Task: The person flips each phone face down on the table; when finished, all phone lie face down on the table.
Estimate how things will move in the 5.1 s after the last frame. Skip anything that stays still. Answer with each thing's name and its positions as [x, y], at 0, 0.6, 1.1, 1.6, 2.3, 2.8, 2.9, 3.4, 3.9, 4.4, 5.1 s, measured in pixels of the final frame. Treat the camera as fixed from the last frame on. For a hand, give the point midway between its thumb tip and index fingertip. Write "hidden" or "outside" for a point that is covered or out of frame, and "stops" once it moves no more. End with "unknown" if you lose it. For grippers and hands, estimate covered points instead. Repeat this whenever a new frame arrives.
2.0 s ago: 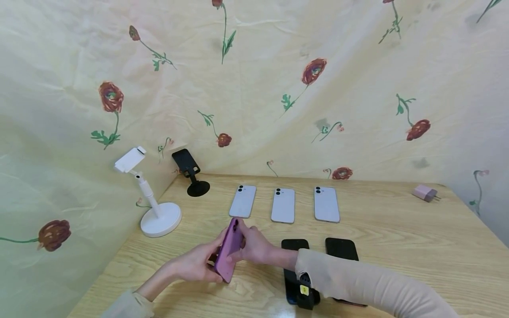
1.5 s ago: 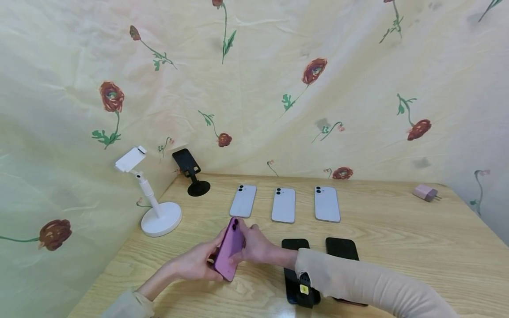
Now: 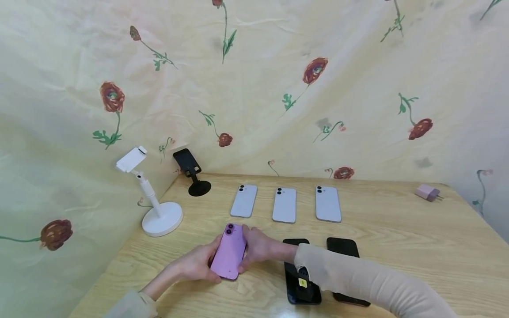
left hand: [231, 256] [231, 259] [234, 255] [289, 274] [309, 277] [310, 281] [310, 282] [310, 282] [307, 281] [307, 275] [303, 272]
right hand: [247, 248] [247, 250] [251, 247] [310, 232] [317, 239] [315, 244] [314, 245] [315, 246] [316, 243] [315, 241] [311, 240]

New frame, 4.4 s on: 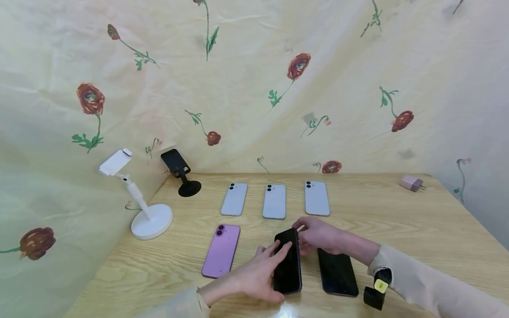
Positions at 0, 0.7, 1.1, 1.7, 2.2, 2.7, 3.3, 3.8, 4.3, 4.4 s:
blue phone: [288, 261] [284, 260] [282, 259] [278, 258] [275, 260] [272, 262] stops
left hand: [297, 269] [293, 267] [290, 266] [288, 263] [285, 262] [281, 260] [277, 262] [275, 261] stops
right hand: [305, 236] [301, 234] [298, 233] [289, 236] [285, 238] [281, 240] [280, 246] stops

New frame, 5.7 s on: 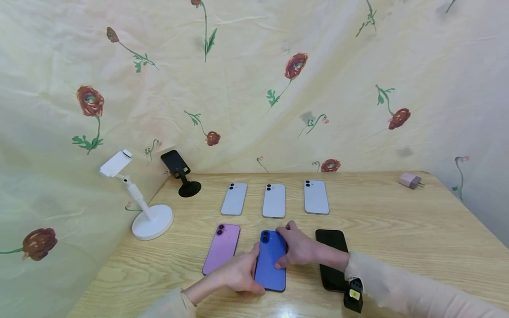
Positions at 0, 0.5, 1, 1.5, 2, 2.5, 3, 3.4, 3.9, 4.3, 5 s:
left hand: [270, 266] [272, 266] [326, 276] [343, 271] [347, 271] [347, 273] [347, 273] [349, 270] [349, 269] [348, 268] [341, 260]
right hand: [283, 248] [293, 236] [353, 228] [356, 233] [353, 236] [354, 239] [354, 237] [353, 236] [351, 232] [349, 231] [343, 230]

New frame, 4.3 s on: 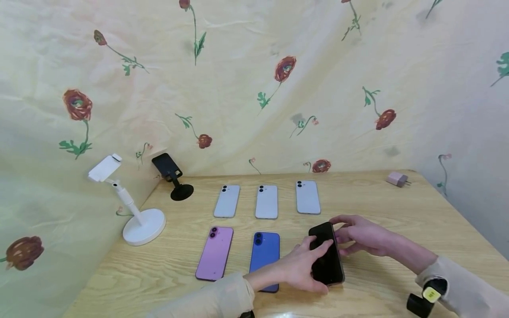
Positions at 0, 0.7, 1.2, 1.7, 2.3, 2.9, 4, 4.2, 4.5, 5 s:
pink-purple phone: [327, 254] [322, 250] [321, 250] [320, 252] stops
left hand: [340, 265] [333, 258] [333, 255] [331, 251] [328, 250] [325, 250] [322, 250] [322, 250] [321, 251] [318, 254]
right hand: [340, 229] [334, 228] [333, 229] [329, 230] [327, 232] [326, 234] [325, 237] stops

